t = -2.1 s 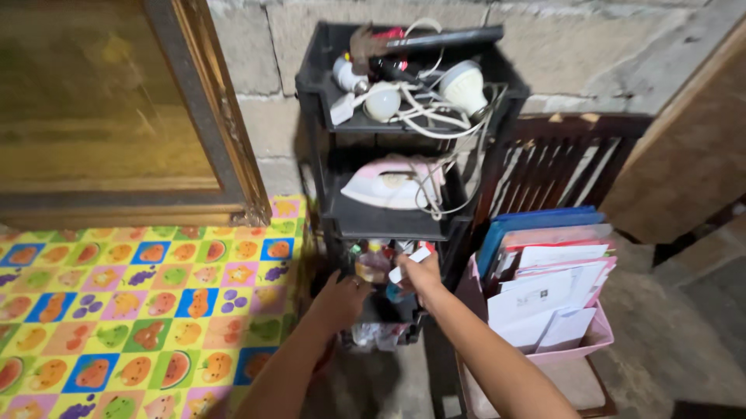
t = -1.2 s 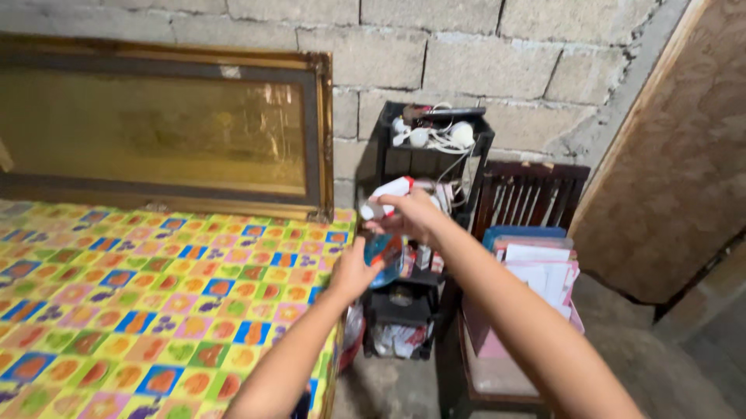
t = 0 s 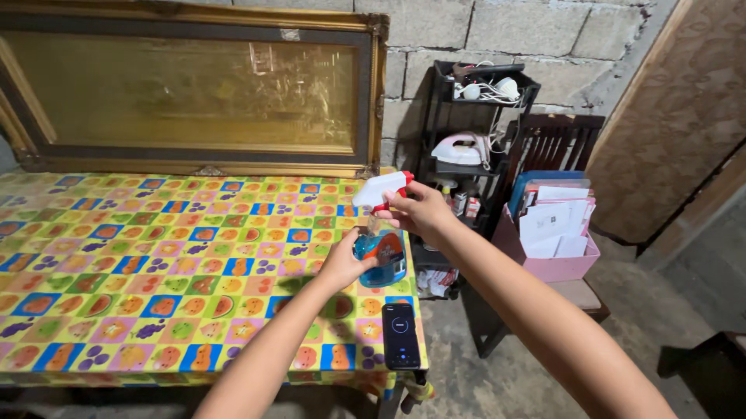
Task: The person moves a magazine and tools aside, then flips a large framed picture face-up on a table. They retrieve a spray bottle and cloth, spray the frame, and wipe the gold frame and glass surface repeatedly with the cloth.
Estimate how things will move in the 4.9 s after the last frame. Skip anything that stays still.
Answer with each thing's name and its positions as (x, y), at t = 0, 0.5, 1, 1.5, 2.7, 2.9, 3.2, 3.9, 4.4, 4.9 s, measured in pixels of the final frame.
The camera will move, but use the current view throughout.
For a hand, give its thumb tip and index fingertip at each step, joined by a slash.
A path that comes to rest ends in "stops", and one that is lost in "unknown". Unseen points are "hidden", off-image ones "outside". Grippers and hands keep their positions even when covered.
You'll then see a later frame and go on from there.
blue spray bottle with white and red trigger: (381, 242) (341, 239) (327, 247) (323, 261) (325, 254) stops
left hand: (378, 261)/(368, 234) (343, 255)/(327, 234) (327, 264)/(315, 243) (322, 278)/(308, 260) (362, 329)/(369, 300) (376, 325)/(386, 299) (394, 295)/(401, 274) (422, 259)/(419, 246) (404, 244)/(400, 229) (398, 238)/(389, 223)
right hand: (389, 194)/(388, 191) (346, 208)/(345, 200) (337, 227)/(336, 222) (336, 241)/(336, 237) (406, 289)/(400, 262) (425, 288)/(420, 262) (453, 268)/(448, 247) (450, 233)/(445, 218) (410, 215)/(415, 202) (403, 210)/(406, 214)

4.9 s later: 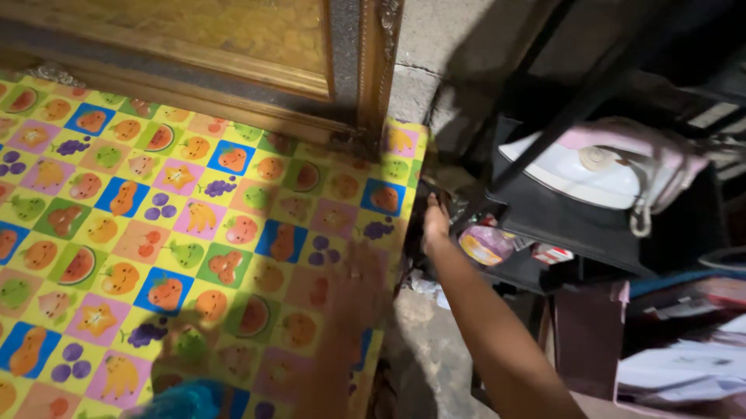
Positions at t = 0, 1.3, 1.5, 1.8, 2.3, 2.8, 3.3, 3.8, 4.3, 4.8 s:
beige cloth: hidden (381, 186) (399, 269) outside hidden hidden hidden hidden hidden hidden
left hand: (381, 285)/(373, 253) (337, 219)/(373, 213) (326, 199)/(408, 191) (461, 251)/(512, 206) unknown
right hand: (433, 195)/(438, 197) (388, 194)/(408, 212) (415, 299)/(459, 297) outside unknown

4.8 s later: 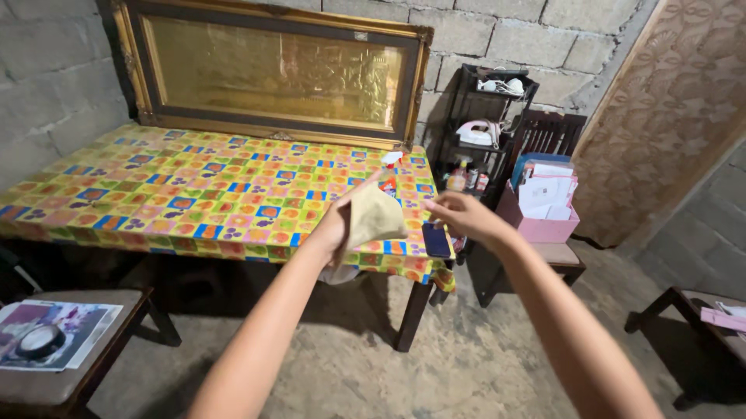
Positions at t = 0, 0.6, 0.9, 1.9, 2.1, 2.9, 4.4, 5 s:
blue spray bottle with white and red trigger: (389, 178) (389, 178) (389, 178) (389, 178) (389, 178) (387, 189) (376, 131) (375, 143)
beige cloth: (367, 223) (330, 226) (326, 229) (337, 169) (342, 160) (330, 163) (345, 94) (342, 108)
left hand: (370, 193)/(380, 170) (291, 191)/(315, 169) (294, 197)/(289, 176) (315, 159)/(314, 155) (315, 151)/(312, 148) (347, 168)/(347, 167) (357, 96)/(355, 97) (359, 110)/(354, 99)
right hand: (428, 206)/(429, 211) (379, 211)/(393, 189) (367, 211)/(373, 201) (367, 164)/(373, 161) (369, 148)/(370, 149) (391, 194)/(418, 180) (378, 110)/(376, 119) (373, 123)/(371, 131)

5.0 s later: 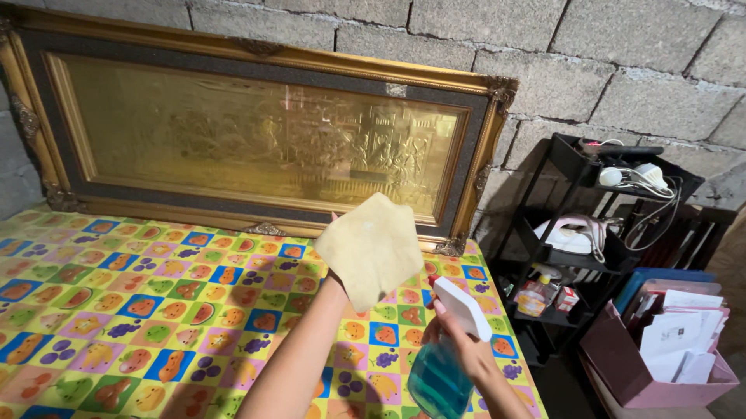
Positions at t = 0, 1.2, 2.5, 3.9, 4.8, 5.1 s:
blue spray bottle with white and red trigger: (446, 363) (422, 316) (418, 358) stops
beige cloth: (371, 248) (338, 244) (343, 273) (292, 344) (96, 383) (131, 315)
left hand: (403, 257)/(392, 231) (368, 244)/(363, 229) (367, 266)/(364, 264) (240, 283)/(297, 282) outside (147, 299)/(136, 229)
right hand: (437, 304)/(429, 308) (419, 264)/(412, 266) (453, 359)/(456, 330) (314, 327)/(292, 315) (117, 334)/(146, 295) (186, 271)/(200, 232)

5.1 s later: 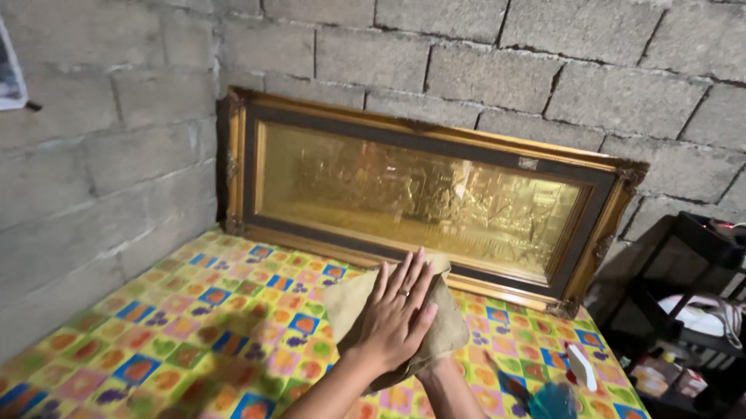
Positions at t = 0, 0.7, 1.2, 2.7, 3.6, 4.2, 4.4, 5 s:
beige cloth: (396, 317) (441, 231) (443, 212) (479, 204) (438, 153) (511, 171) (524, 174) (430, 161)
large gold-framed picture: (414, 200) (414, 200) (414, 200) (391, 200) (392, 204) stops
left hand: (433, 307)/(429, 260) (399, 292)/(419, 278) (380, 200)/(381, 197) (401, 144)/(395, 121) (390, 155)/(395, 136) (395, 159)/(392, 137) (394, 160)/(392, 138) (393, 146)/(398, 137)
right hand: (419, 291)/(417, 264) (459, 208)/(459, 199) (454, 193)/(456, 187) (493, 183)/(494, 185) (419, 160)/(421, 137) (500, 175)/(500, 156) (508, 184)/(511, 160) (409, 159)/(411, 140)

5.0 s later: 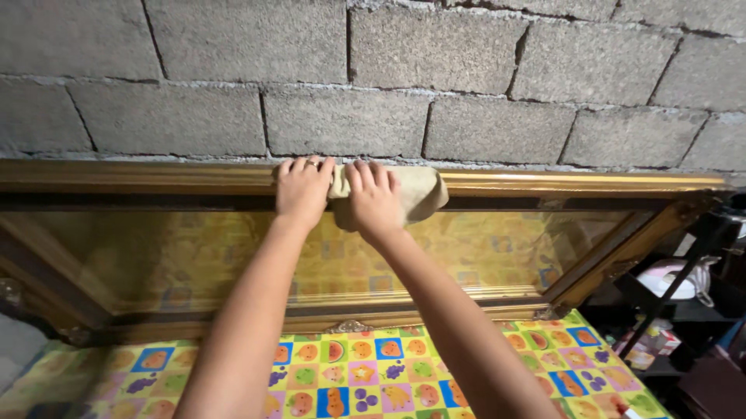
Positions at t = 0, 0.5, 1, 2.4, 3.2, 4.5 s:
beige cloth: (387, 192) (448, 189) (515, 184) (487, 180) (650, 174) (576, 172)
large gold-framed picture: (338, 256) (346, 253) (374, 252) (393, 247) (411, 246) (459, 231)
left hand: (323, 177)/(329, 161) (329, 197)/(326, 165) (441, 205)/(419, 150) (411, 183)/(412, 157) (411, 186)/(404, 154) (525, 154)/(509, 152)
right hand: (354, 195)/(352, 165) (424, 199)/(419, 170) (491, 189)/(483, 165) (463, 183)/(458, 157) (631, 180)/(612, 154) (552, 184)/(542, 156)

